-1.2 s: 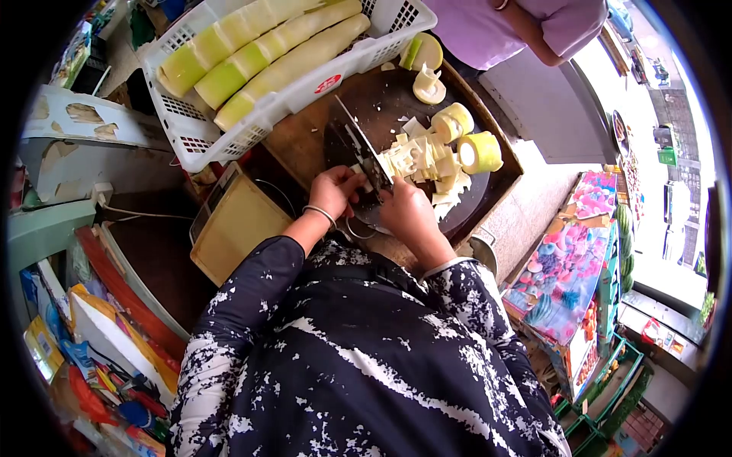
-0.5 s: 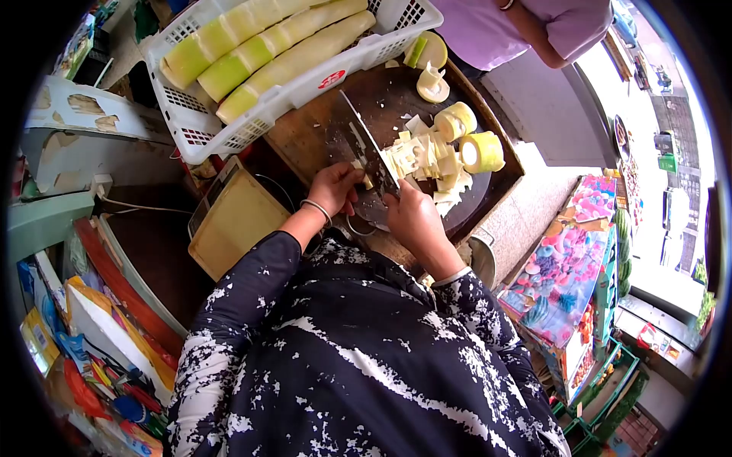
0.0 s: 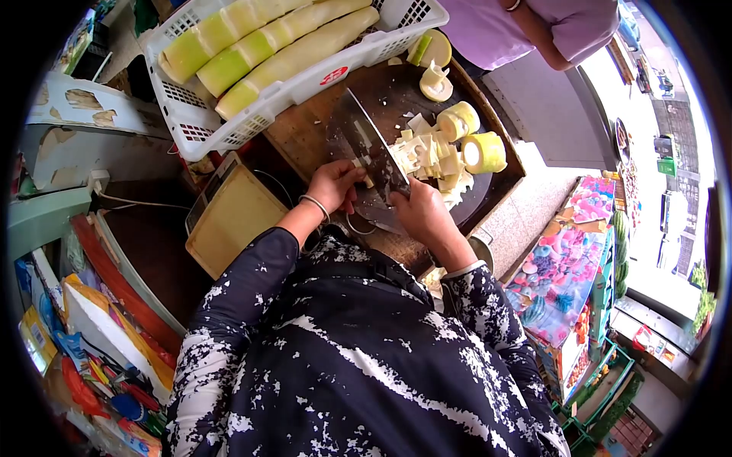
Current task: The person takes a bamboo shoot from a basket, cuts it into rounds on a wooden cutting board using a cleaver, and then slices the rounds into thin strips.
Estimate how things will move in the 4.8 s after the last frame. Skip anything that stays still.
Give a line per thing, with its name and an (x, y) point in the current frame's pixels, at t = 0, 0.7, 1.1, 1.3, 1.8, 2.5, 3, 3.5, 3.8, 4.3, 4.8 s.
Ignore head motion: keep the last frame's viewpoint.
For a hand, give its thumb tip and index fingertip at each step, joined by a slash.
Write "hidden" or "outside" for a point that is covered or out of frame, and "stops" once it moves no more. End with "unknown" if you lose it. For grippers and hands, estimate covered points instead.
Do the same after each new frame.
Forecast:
steel cleaver: (372, 146) (394, 141) (372, 177) (393, 185) (401, 185) (401, 135) (361, 147) (395, 153) (387, 160) (369, 145) (358, 142)
peeled bamboo shoot round: (457, 121) (457, 121) (457, 121) (457, 121) (446, 114) (361, 155) (363, 155) (364, 178) (365, 173) (362, 171) (364, 167)
small pale bamboo shoot piece: (359, 166) (332, 142) (435, 90) (436, 95) (438, 104) (441, 116) stops
left hand: (362, 167)/(360, 179) (341, 139)/(348, 153) (442, 99)/(436, 106) (460, 122)/(445, 104) (460, 115)/(452, 87) (354, 179)/(333, 138) (351, 178)/(353, 151) (367, 173)/(345, 164) stops
right hand: (394, 192)/(402, 187) (403, 193)/(410, 193) (385, 214)/(391, 215) (399, 214)/(402, 214) (403, 213)/(407, 212) (417, 201)/(425, 199) (389, 190)/(399, 189) (410, 201)/(417, 200) (408, 206)/(416, 209) (393, 195)/(401, 195) (391, 194)/(395, 192)

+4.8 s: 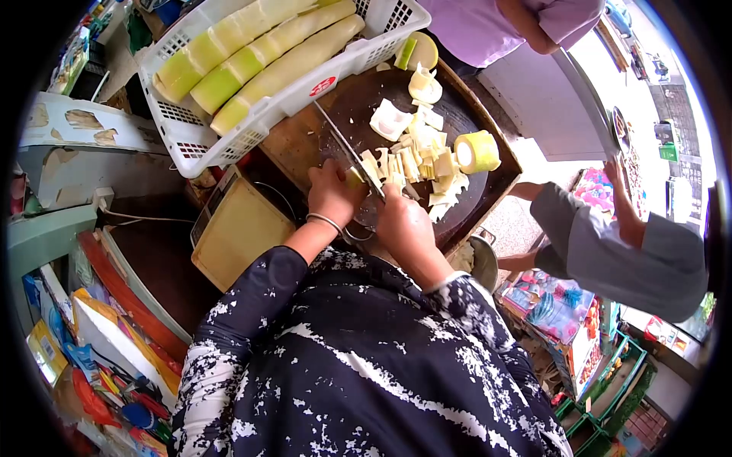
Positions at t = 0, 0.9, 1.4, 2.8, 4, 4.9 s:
steel cleaver: (349, 151) (348, 153) (344, 156) (353, 158) (356, 168) (358, 165)
right hand: (385, 201)/(388, 199) (383, 202)/(385, 200) (378, 202)/(383, 198) (383, 214)/(387, 213) (378, 219)/(389, 211) (385, 217)/(392, 214)

